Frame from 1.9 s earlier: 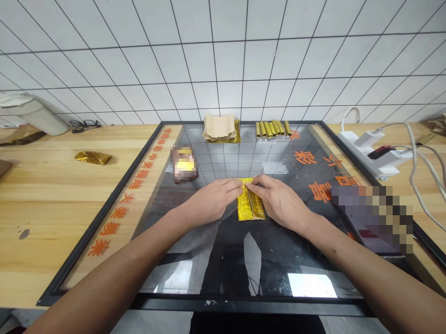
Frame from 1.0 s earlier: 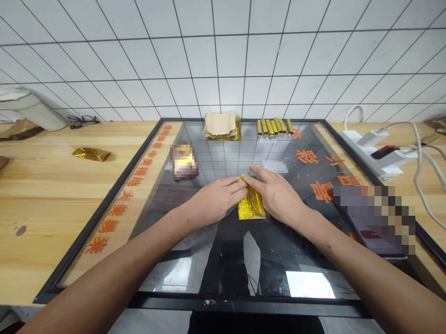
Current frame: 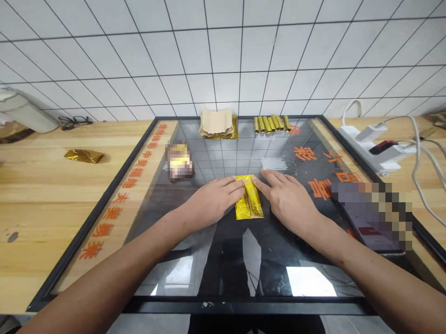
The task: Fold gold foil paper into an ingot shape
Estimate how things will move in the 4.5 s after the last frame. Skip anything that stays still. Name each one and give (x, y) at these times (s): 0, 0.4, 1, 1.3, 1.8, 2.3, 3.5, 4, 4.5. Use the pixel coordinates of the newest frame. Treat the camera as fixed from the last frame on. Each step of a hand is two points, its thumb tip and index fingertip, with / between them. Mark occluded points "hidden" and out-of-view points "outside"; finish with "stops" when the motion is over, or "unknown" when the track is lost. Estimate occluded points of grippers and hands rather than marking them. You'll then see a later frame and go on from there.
left hand: (234, 199)/(244, 195) (233, 198)/(244, 195) (234, 198)/(245, 195) (234, 199)/(244, 195) (236, 199)/(246, 194) (221, 187)/(239, 180) (225, 193)/(239, 193) (222, 191)/(238, 187) (222, 191)/(238, 189)
right hand: (269, 190)/(254, 181) (266, 192)/(255, 184) (271, 189)/(257, 181) (269, 187)/(253, 176) (269, 188)/(252, 177) (260, 194)/(240, 183) stops

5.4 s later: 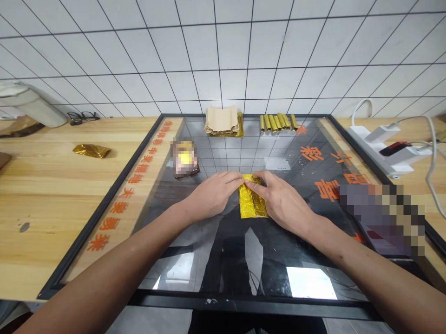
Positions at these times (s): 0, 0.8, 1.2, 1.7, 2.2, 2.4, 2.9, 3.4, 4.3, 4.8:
right hand: (263, 192)/(246, 182) (270, 194)/(247, 186) (271, 193)/(248, 187) (280, 183)/(260, 176) (277, 186)/(259, 180) (273, 187)/(257, 174) (272, 189)/(259, 177) (273, 192)/(256, 187) (269, 198)/(251, 196) (270, 199)/(253, 197)

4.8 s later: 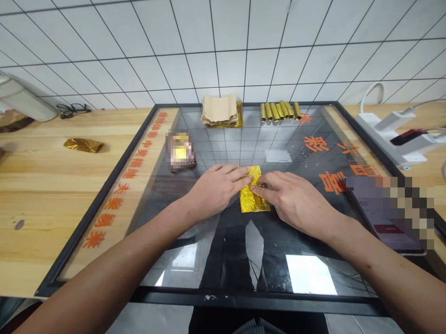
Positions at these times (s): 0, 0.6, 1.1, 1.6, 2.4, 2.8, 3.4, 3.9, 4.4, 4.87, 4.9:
left hand: (235, 185)/(251, 180) (235, 183)/(253, 178) (245, 182)/(251, 183) (252, 179)/(249, 182) (253, 184)/(250, 181) (255, 185)/(249, 180) stops
right hand: (270, 193)/(253, 191) (270, 193)/(254, 192) (272, 197)/(257, 197) (276, 202)/(261, 205) (281, 201)/(258, 207) (280, 177)/(262, 165) (275, 180)/(258, 169) (272, 179)/(258, 170) (274, 179)/(258, 171) (273, 174)/(257, 163) (273, 174)/(257, 164)

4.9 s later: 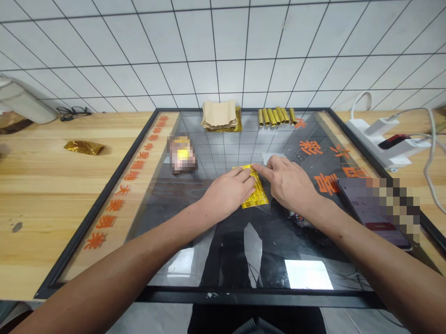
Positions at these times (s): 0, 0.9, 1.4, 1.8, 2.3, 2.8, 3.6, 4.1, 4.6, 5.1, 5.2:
folded gold foil sheet: (256, 188) (256, 188) (256, 188) (255, 188) (255, 190) (252, 194) (246, 188) stops
left hand: (255, 189)/(250, 187) (253, 189)/(249, 188) (253, 190)/(248, 189) (255, 188)/(250, 186) (254, 189)/(251, 186) (254, 188)/(255, 182) (236, 190)/(241, 174) (231, 192)/(237, 178) (236, 186)/(244, 174) (242, 193)/(247, 172) (241, 193)/(245, 172)
right hand: (271, 176)/(255, 166) (270, 176)/(255, 165) (271, 179)/(255, 167) (271, 180)/(257, 168) (265, 180)/(246, 160) (258, 184)/(243, 164) (256, 186)/(242, 172) stops

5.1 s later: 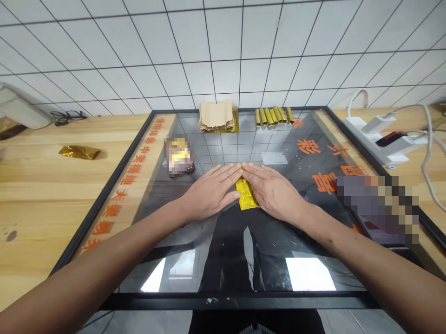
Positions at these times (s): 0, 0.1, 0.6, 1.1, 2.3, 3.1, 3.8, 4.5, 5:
left hand: (241, 194)/(246, 172) (240, 195)/(244, 173) (236, 193)/(240, 177) (232, 190)/(236, 178) (231, 188)/(243, 187) (234, 189)/(251, 183) (240, 189)/(251, 180) stops
right hand: (254, 187)/(239, 173) (254, 187)/(239, 173) (254, 187)/(238, 174) (254, 187)/(239, 175) (254, 184)/(242, 172) (263, 190)/(247, 179) (263, 174)/(251, 166) (276, 186)/(256, 175) (288, 211)/(263, 197)

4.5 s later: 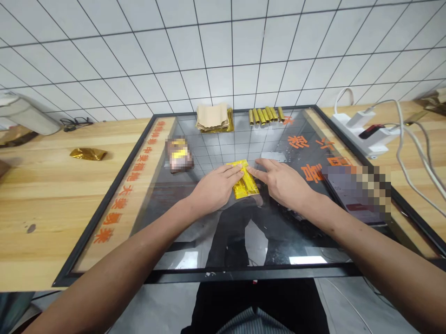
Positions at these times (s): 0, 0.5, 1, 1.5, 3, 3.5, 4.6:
left hand: (233, 184)/(245, 175) (233, 184)/(243, 175) (233, 185)/(244, 176) (232, 184)/(243, 174) (228, 192)/(246, 183) (232, 195)/(247, 184) (246, 212)/(256, 195)
right hand: (267, 179)/(249, 170) (277, 199)/(255, 188) (281, 199)/(256, 194) (257, 164)/(238, 162) (248, 171)/(240, 172) (245, 173)/(241, 173) (247, 174)/(241, 173)

